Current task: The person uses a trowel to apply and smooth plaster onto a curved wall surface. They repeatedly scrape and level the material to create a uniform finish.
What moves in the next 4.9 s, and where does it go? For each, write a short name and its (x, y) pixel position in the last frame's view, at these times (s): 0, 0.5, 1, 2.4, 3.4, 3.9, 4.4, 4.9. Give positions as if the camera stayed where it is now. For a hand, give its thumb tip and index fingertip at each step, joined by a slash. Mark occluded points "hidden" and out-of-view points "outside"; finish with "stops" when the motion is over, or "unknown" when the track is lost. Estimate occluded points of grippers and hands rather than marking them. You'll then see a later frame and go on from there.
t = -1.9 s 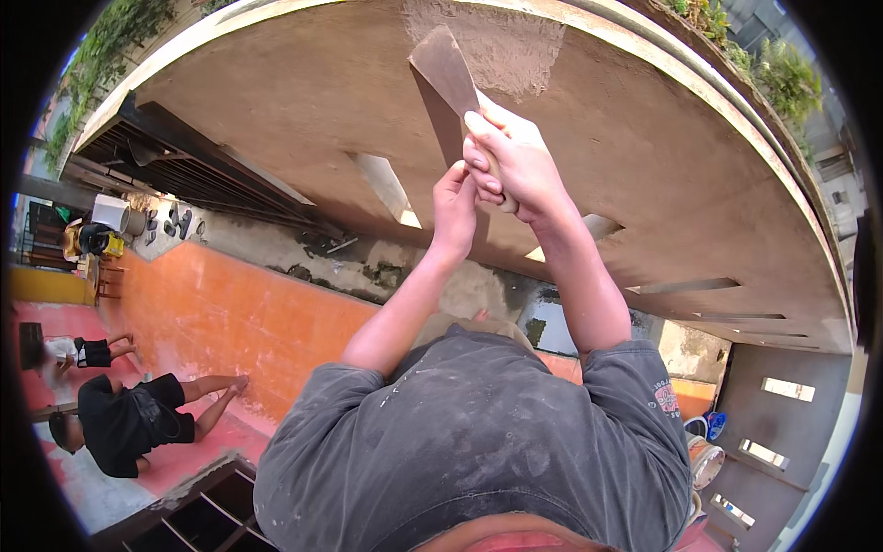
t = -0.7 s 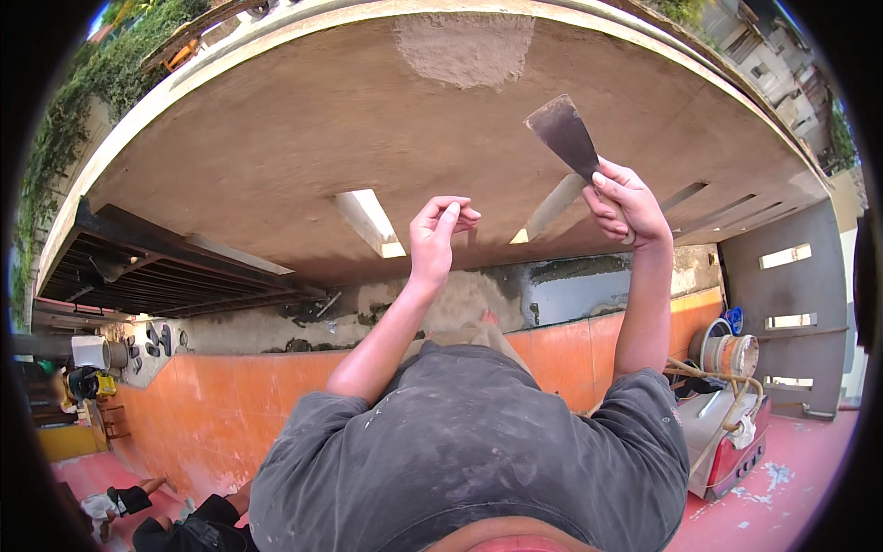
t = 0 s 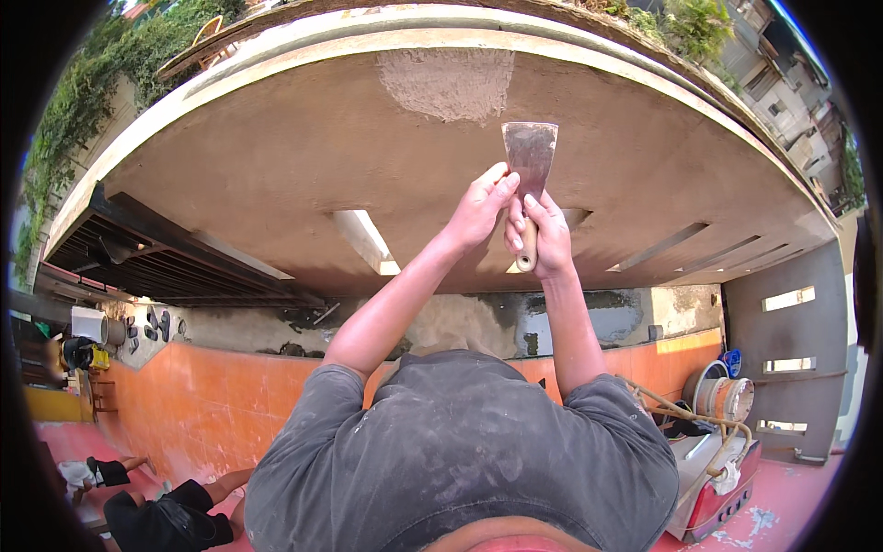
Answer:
left hand: (513, 175)/(527, 175) (529, 236)/(523, 198) (525, 230)/(517, 218) (526, 229)/(523, 206) (512, 130)/(530, 157) stops
right hand: (530, 196)/(515, 191) (530, 188)/(523, 185) (518, 146)/(524, 140) (521, 187)/(514, 184) (505, 199)/(497, 206) (510, 197)/(503, 217) (510, 198)/(509, 225) (512, 194)/(512, 222)

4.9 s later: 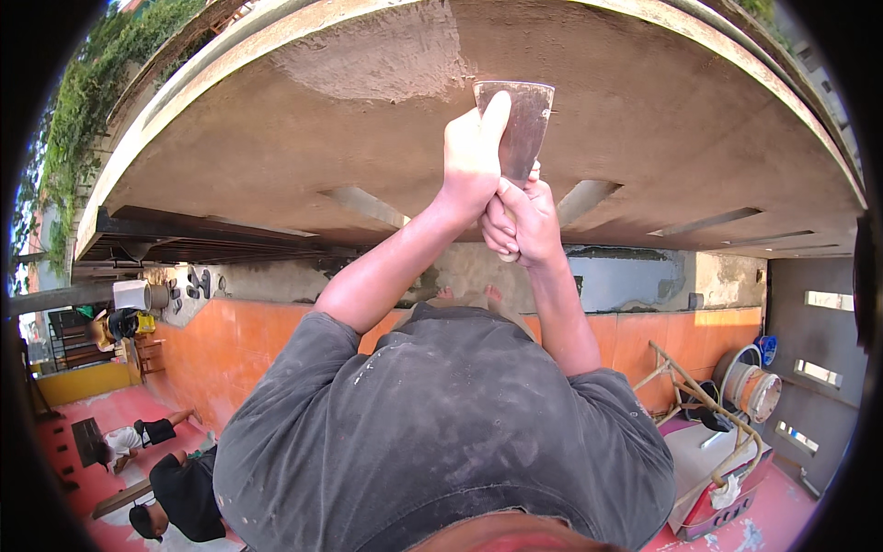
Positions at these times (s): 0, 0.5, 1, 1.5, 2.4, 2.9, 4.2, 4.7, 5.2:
metal putty knife with wooden handle: (516, 146) (510, 153) (513, 150) (511, 140) (509, 139) (505, 144) (497, 160) stops
left hand: (497, 100)/(526, 127) (492, 107)/(522, 133) (502, 119)/(525, 138) (501, 108)/(526, 129) (506, 99)/(528, 132) (503, 100)/(524, 133) (483, 107)/(515, 148) (480, 115)/(516, 151) (475, 104)/(512, 141)
right hand: (501, 177)/(500, 213) (498, 182)/(500, 212) (517, 178)/(514, 189) (498, 195)/(503, 191) (479, 204)/(491, 217) (469, 208)/(486, 229) (495, 196)/(489, 240) (494, 199)/(496, 242) (495, 197)/(492, 226)

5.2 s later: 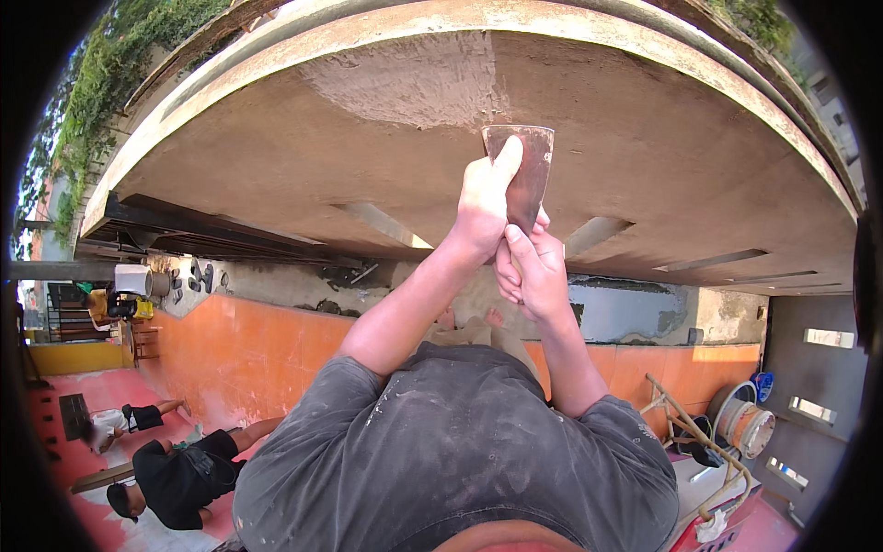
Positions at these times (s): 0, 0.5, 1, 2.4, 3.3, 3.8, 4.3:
metal putty knife with wooden handle: (521, 189) (531, 201) (532, 200) (485, 184) (500, 235) (511, 271) (534, 200)
left hand: (501, 131)/(534, 172) (517, 153)/(542, 192) (518, 150)/(541, 194) (459, 136)/(497, 169) (483, 224)/(499, 239) (477, 336)/(489, 310) (514, 289)/(514, 268)
right hand: (512, 226)/(506, 255) (522, 238)/(514, 268) (523, 233)/(520, 268) (481, 219)/(474, 241) (506, 265)/(490, 283) (485, 288)/(481, 277) (544, 162)/(540, 157)

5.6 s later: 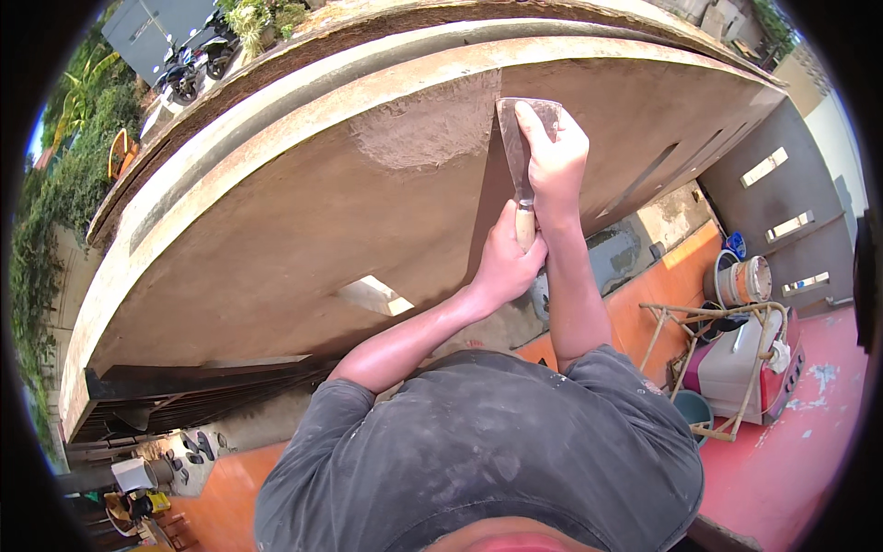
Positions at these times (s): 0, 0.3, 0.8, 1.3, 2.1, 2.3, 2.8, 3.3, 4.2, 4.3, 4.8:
metal putty knife with wooden handle: (526, 157) (521, 154) (526, 160) (536, 135) (533, 151) (506, 173) (511, 187) (490, 246) (488, 175) (482, 173) (469, 160)
left hand: (547, 230)/(536, 218) (544, 227)/(533, 212) (551, 230)/(538, 219) (553, 215)/(541, 201) (545, 221)/(538, 210) (530, 237)/(521, 219) (486, 277)/(484, 258) (480, 255)/(491, 236) (482, 145)/(497, 157) (478, 144)/(492, 156) (473, 135)/(485, 148)
right hand: (517, 108)/(514, 109) (517, 105)/(512, 104) (520, 110)/(516, 109) (529, 91)/(524, 88) (527, 111)/(526, 110) (502, 179)/(503, 175) (513, 203)/(491, 212) (504, 262)/(484, 264) (519, 197)/(495, 192) (514, 196)/(490, 191) (504, 188)/(478, 179)

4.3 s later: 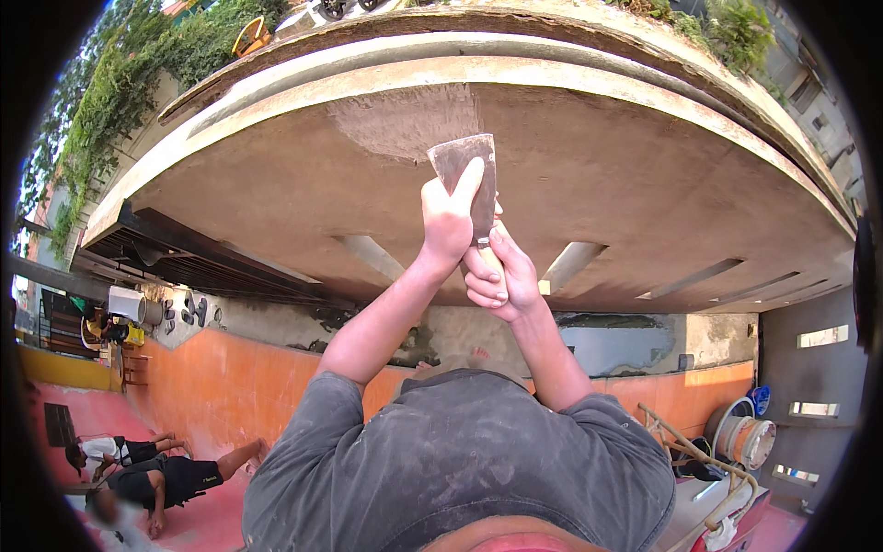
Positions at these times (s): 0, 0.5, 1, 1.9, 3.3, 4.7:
metal putty knife with wooden handle: (472, 195) (460, 177) (461, 190) (469, 196) (465, 178) (443, 222)
left hand: (476, 165)/(489, 183) (469, 154)/(480, 171) (468, 162)/(478, 181) (465, 191)/(482, 173) (448, 171)/(473, 150) (409, 290)/(419, 282)
right hand: (496, 229)/(476, 214) (485, 216)/(465, 198) (477, 228)/(456, 209) (490, 226)/(472, 215) (475, 212)/(467, 199) (460, 248)/(454, 238)

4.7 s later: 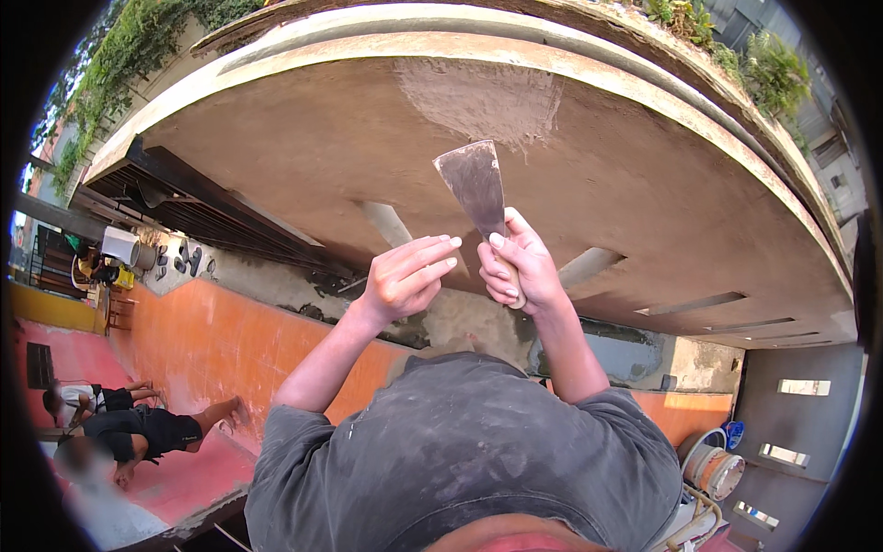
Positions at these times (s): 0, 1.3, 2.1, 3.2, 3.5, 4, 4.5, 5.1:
metal putty knife with wooden handle: (484, 204) (508, 179) (524, 189) (513, 188) stops
left hand: (434, 268)/(448, 261) (472, 290)/(485, 285) (488, 158)/(537, 188) (487, 144)/(528, 174) (484, 142)/(525, 170) (488, 143)/(528, 173) (491, 143)/(529, 172) (489, 142)/(530, 164)
right hand: (498, 234)/(492, 222) (515, 209)/(512, 205) (526, 226)/(522, 199) (511, 224)/(514, 192) stops

